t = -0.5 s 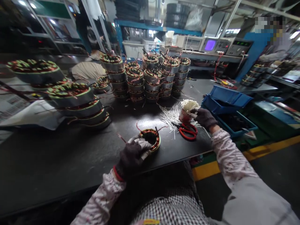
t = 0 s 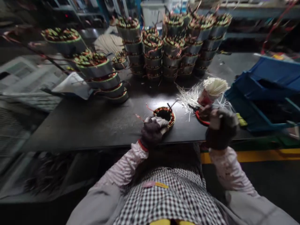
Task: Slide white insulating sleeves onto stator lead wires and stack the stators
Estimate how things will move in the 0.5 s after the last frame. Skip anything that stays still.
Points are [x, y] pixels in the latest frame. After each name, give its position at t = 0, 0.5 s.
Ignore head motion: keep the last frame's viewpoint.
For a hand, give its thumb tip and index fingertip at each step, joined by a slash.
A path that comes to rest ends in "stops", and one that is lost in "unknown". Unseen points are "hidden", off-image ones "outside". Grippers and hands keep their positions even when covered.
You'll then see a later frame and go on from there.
left hand: [166, 128]/[167, 126] [166, 125]/[165, 120]

